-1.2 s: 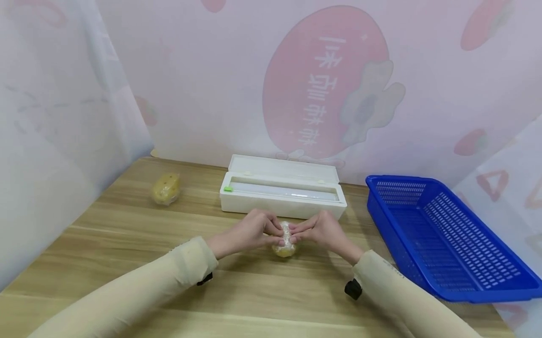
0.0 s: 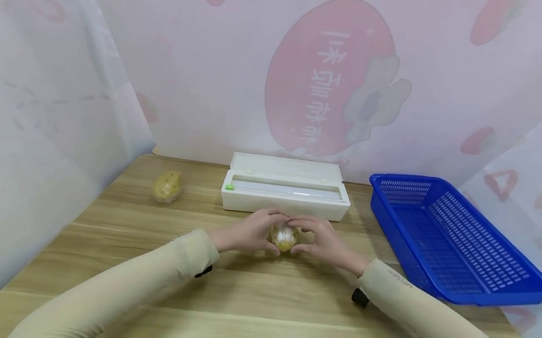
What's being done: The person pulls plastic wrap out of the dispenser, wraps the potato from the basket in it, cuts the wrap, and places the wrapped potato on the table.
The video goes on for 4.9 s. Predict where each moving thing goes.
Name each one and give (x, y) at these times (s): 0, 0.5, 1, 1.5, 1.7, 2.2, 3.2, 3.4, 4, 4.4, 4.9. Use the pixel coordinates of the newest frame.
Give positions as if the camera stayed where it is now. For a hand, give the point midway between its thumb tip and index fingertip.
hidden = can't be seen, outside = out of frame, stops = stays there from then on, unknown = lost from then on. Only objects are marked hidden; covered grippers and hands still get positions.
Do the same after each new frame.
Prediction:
yellow potato in plastic wrap: (285, 238) (287, 246) (287, 244) (287, 239) (287, 239) (286, 239) (286, 238) (285, 239) (287, 239) (287, 239) (268, 241)
left hand: (276, 236) (276, 228) (281, 226) (279, 241) (279, 243) (278, 240) (277, 239) (277, 238) (277, 232) (280, 236) (262, 237)
right hand: (279, 236) (284, 231) (284, 227) (281, 239) (278, 238) (275, 238) (275, 238) (275, 239) (281, 238) (290, 237) (295, 234)

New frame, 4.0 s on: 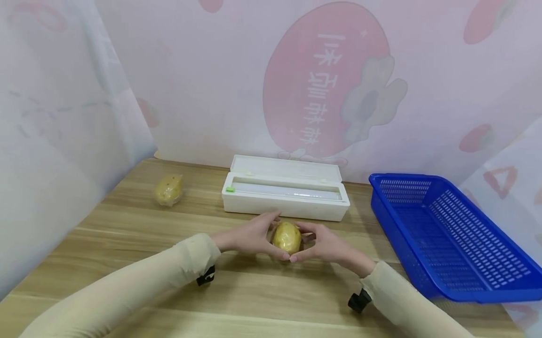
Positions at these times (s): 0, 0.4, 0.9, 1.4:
yellow potato in plastic wrap: (287, 239) (287, 239) (268, 241) (211, 225)
left hand: (277, 233) (280, 236) (262, 237) (207, 221)
right hand: (281, 238) (290, 237) (295, 234) (298, 235)

